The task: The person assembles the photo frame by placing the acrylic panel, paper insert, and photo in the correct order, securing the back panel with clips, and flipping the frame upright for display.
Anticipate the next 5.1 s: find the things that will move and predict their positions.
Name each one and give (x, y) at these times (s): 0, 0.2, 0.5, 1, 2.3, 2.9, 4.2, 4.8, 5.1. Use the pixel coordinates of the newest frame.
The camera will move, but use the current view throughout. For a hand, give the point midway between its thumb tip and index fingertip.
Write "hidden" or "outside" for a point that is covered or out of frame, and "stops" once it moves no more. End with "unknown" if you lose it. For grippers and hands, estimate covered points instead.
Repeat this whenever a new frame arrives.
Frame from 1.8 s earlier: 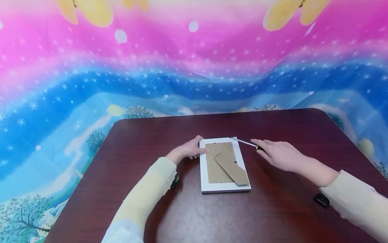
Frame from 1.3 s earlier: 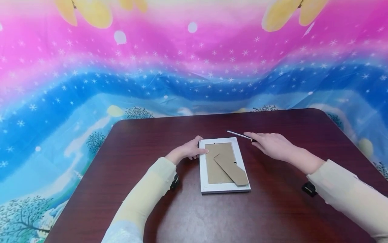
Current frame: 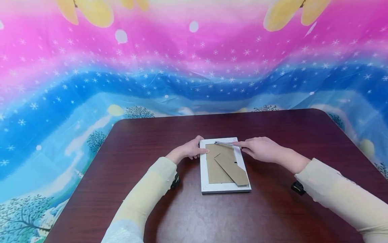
black and yellow screwdriver: (242, 147) (242, 147) (242, 147) (242, 150) (245, 149) (248, 150) (238, 159) stops
right hand: (241, 148) (240, 148) (239, 149) (240, 152) (244, 151) (245, 152) (236, 161) stops

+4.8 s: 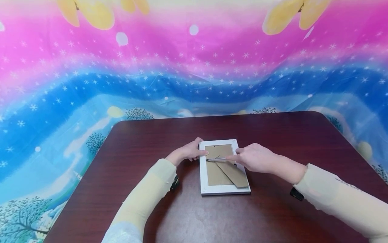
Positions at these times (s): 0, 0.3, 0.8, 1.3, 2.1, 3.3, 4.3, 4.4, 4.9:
black and yellow screwdriver: (236, 160) (236, 159) (235, 158) (235, 159) (238, 162) (253, 163) (258, 176) (258, 178) (257, 183)
right hand: (236, 161) (236, 160) (235, 159) (236, 158) (238, 162) (250, 165) (256, 179) (255, 181) (254, 186)

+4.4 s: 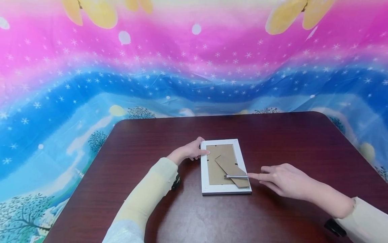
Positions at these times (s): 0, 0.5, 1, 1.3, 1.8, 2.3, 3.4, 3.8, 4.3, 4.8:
black and yellow screwdriver: (259, 178) (258, 183) (258, 183) (258, 183) (257, 182) (257, 182) (269, 148) (275, 146) (279, 149) (283, 150)
right hand: (256, 181) (255, 186) (254, 185) (257, 186) (256, 186) (255, 185) (269, 151) (275, 148) (278, 151) (282, 152)

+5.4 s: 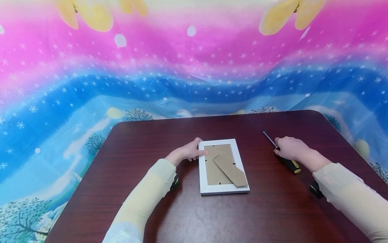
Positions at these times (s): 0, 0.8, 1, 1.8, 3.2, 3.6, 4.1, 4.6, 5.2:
rectangular photo frame: (222, 165) (222, 165) (222, 165) (222, 165) (222, 165) (222, 165) (223, 162) (224, 159) (226, 158)
left hand: (207, 149) (207, 148) (207, 148) (196, 156) (204, 167) (206, 168) (206, 164) (209, 163) (214, 160)
right hand: (279, 151) (276, 143) (269, 141) (248, 156) (240, 161) (239, 162) (240, 161) (241, 160) (242, 154)

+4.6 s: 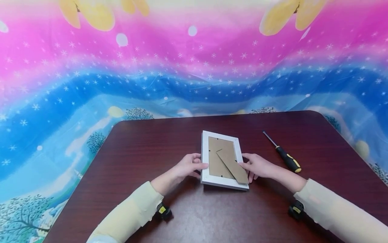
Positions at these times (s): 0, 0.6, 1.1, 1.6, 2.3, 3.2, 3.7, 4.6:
rectangular photo frame: (224, 159) (225, 157) (223, 158) (220, 157) (223, 155) (223, 148) (225, 150) (223, 155)
left hand: (209, 162) (213, 159) (218, 157) (221, 157) (227, 160) (207, 142) (208, 148) (204, 150)
right hand: (241, 160) (241, 153) (237, 132) (228, 122) (226, 126) (241, 119) (241, 121) (242, 137)

